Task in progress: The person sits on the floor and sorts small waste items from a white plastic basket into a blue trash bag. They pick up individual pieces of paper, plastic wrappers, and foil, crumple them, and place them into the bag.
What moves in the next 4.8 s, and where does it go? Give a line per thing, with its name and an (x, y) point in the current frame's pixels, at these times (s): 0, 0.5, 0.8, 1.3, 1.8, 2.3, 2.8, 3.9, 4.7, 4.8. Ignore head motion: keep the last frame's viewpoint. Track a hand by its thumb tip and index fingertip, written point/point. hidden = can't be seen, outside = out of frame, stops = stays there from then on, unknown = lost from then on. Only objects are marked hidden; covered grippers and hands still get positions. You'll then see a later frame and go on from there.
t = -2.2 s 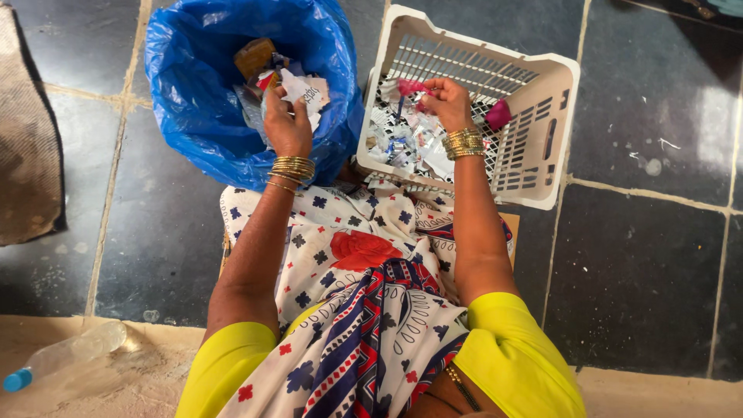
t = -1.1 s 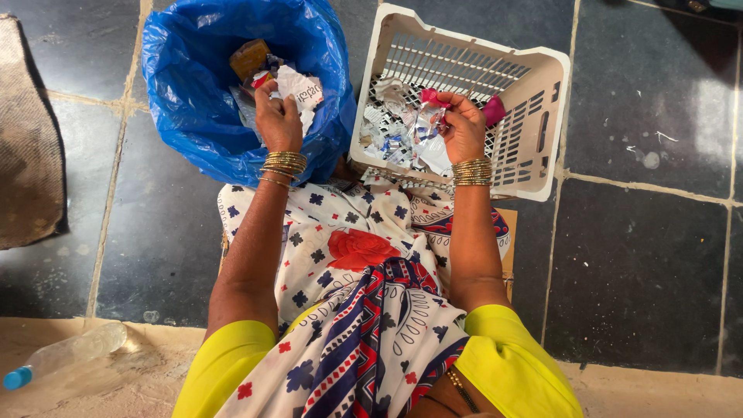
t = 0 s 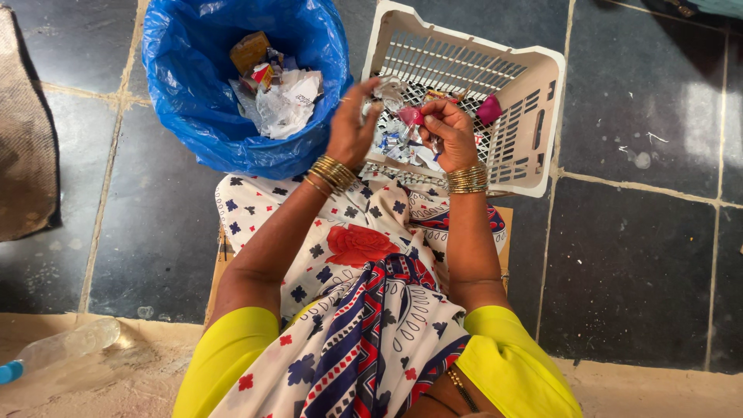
pink plastic wrapper strip: (410, 116) (406, 105) (354, 91) (283, 65) (290, 68) (288, 60) (279, 91) stops
blue and silver foil strip: (435, 145) (448, 142) (465, 130) (451, 118) (448, 123) (450, 124) (427, 126) (403, 112) stops
left hand: (378, 108)/(375, 82) (376, 100)/(377, 102) (345, 80)/(350, 83) (270, 66)/(274, 53) (284, 80)/(292, 44) (284, 86)/(273, 23) (377, 105)/(372, 85) (371, 93)/(370, 100) (378, 107)/(377, 112) (379, 107)/(378, 113)
right hand: (427, 117)/(427, 112) (447, 113)/(447, 108) (472, 107)/(469, 99) (460, 127)/(458, 93) (455, 128)/(451, 97) (458, 125)/(453, 100) (436, 128)/(433, 113) (445, 122)/(443, 116) stops

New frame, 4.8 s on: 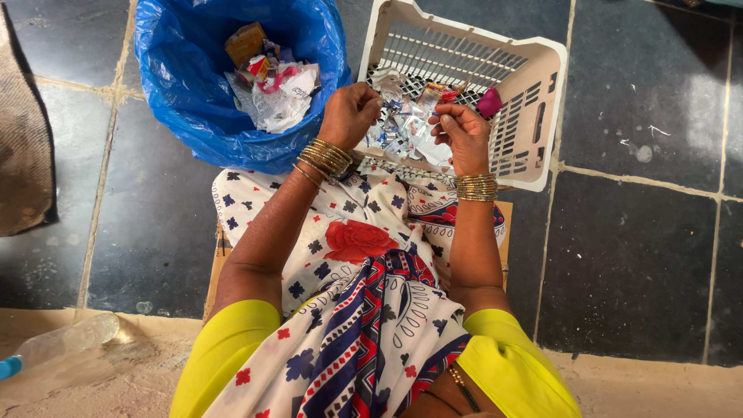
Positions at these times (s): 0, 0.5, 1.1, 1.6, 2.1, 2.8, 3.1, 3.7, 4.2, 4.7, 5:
blue and silver foil strip: (405, 109) (396, 111) (405, 114) (402, 105) (402, 102) (410, 116) (412, 111) (405, 125) (389, 126) (380, 89) (292, 69)
left hand: (379, 100)/(378, 105) (382, 107)/(381, 110) (395, 110)/(391, 112) (383, 91)/(381, 99) (388, 89)/(391, 96) (398, 103)/(399, 110) (414, 115)/(413, 101) (385, 98)/(388, 106) (389, 103)/(393, 109) (361, 79)/(364, 85) (289, 63)/(287, 62)
right hand: (443, 116)/(439, 110) (428, 120)/(427, 103) (432, 110)/(424, 89) (429, 115)/(422, 108) (433, 106)/(424, 101) (426, 114)/(427, 107) (419, 114)/(419, 105) (447, 115)/(444, 105) (453, 113)/(454, 99) (444, 114)/(447, 104) (495, 112)/(496, 105)

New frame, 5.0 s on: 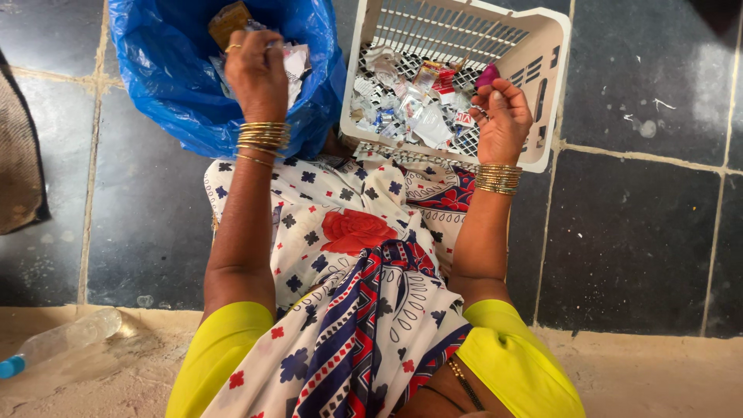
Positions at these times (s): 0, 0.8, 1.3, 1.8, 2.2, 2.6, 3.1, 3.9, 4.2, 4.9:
small translucent pinkish wrapper: hidden hidden hidden (393, 100) (410, 102) (435, 114) (415, 116) (403, 120) stops
left hand: (276, 43)/(274, 41) (302, 86)/(286, 83) (298, 81)/(287, 87) (302, 80)/(290, 87) (302, 81)/(288, 77) (368, 113)/(362, 87) (416, 127)/(417, 128) (404, 121)/(401, 117) (393, 121)/(395, 119) (391, 122)/(397, 120)
right hand: (496, 92)/(497, 84) (403, 103)/(397, 94) (380, 144)/(375, 136) (385, 97)/(393, 108) (416, 96)/(411, 90) (437, 100)/(442, 72) (421, 107)/(419, 82) (416, 121)/(427, 101) (422, 119)/(435, 98) (417, 121)/(428, 103)

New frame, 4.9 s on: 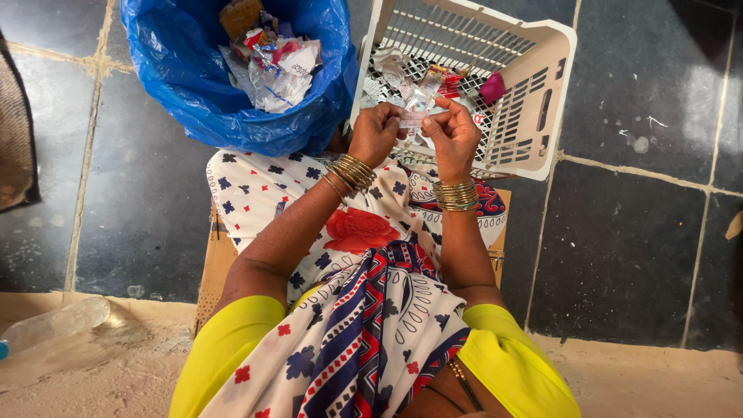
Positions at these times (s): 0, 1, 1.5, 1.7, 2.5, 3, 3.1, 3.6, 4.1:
small translucent pinkish wrapper: (413, 120) (406, 118) (399, 120) (399, 126) hidden hidden hidden hidden hidden
crumpled white paper scrap: hidden hidden hidden hidden hidden hidden hidden (391, 61) (412, 77)
left hand: (398, 118)/(404, 117) (398, 114)/(398, 113) (390, 114)/(398, 115) (396, 122)/(394, 120) (281, 71)/(258, 43) (288, 77)/(265, 53) stops
right hand: (426, 119)/(437, 101) (411, 113)/(414, 112) (407, 112)/(407, 109) (403, 117)/(403, 115) (437, 91)/(435, 89) (378, 103)/(368, 88) (370, 99)/(362, 85) (374, 89)/(369, 83) (420, 81)/(427, 60)

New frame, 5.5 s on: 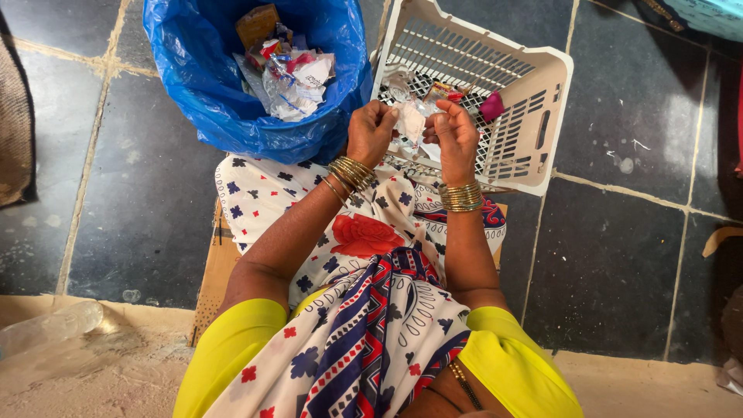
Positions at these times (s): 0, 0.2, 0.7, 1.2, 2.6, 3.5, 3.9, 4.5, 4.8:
crumpled white paper scrap: (410, 121) (413, 121) (411, 133) (411, 132) (336, 87) (321, 70) (318, 69) (313, 65) (310, 67)
pale wrapper with blue print: hidden hidden hidden hidden hidden hidden hidden (378, 119) (401, 99)
left hand: (396, 111)/(395, 118) (401, 116)/(398, 122) (409, 123)/(409, 133) (409, 129)/(399, 134) (336, 80)/(343, 77) (322, 69)/(321, 69) (319, 68)/(320, 66) (309, 67)/(304, 53) (308, 70)/(278, 38)
right hand: (437, 119)/(436, 104) (416, 132)/(418, 119) (419, 135)/(418, 130) (419, 131)/(417, 127) (440, 125)/(438, 124) (381, 145)/(367, 141) (368, 139)/(357, 133) (384, 118)/(385, 116) (412, 101)/(416, 92)

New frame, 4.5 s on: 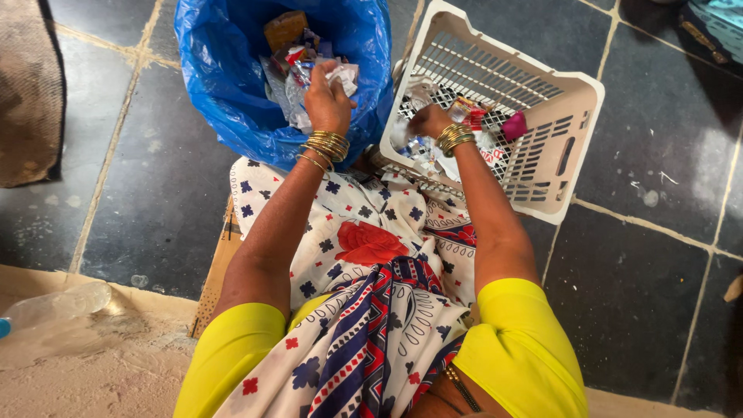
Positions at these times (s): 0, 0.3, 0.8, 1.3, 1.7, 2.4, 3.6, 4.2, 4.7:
pale wrapper with blue print: (402, 130) (428, 113) (464, 110) (482, 110) (463, 125) (454, 102) (456, 139) (458, 151) (456, 135)
left hand: (338, 79)/(334, 65) (337, 81)/(310, 49) (344, 83)/(326, 61) (342, 81)/(331, 58) (441, 141)/(473, 139) (437, 104)/(434, 107) (443, 126)/(437, 133) (449, 151)/(439, 148) (450, 147)/(443, 147)
right hand: (408, 130)/(409, 128) (438, 115)/(444, 106) (463, 119)/(462, 127) (480, 121)/(478, 118) (465, 143)/(462, 136) (494, 125)/(492, 118) (479, 142)/(481, 136) (466, 146)/(466, 140) (472, 142)/(481, 124)

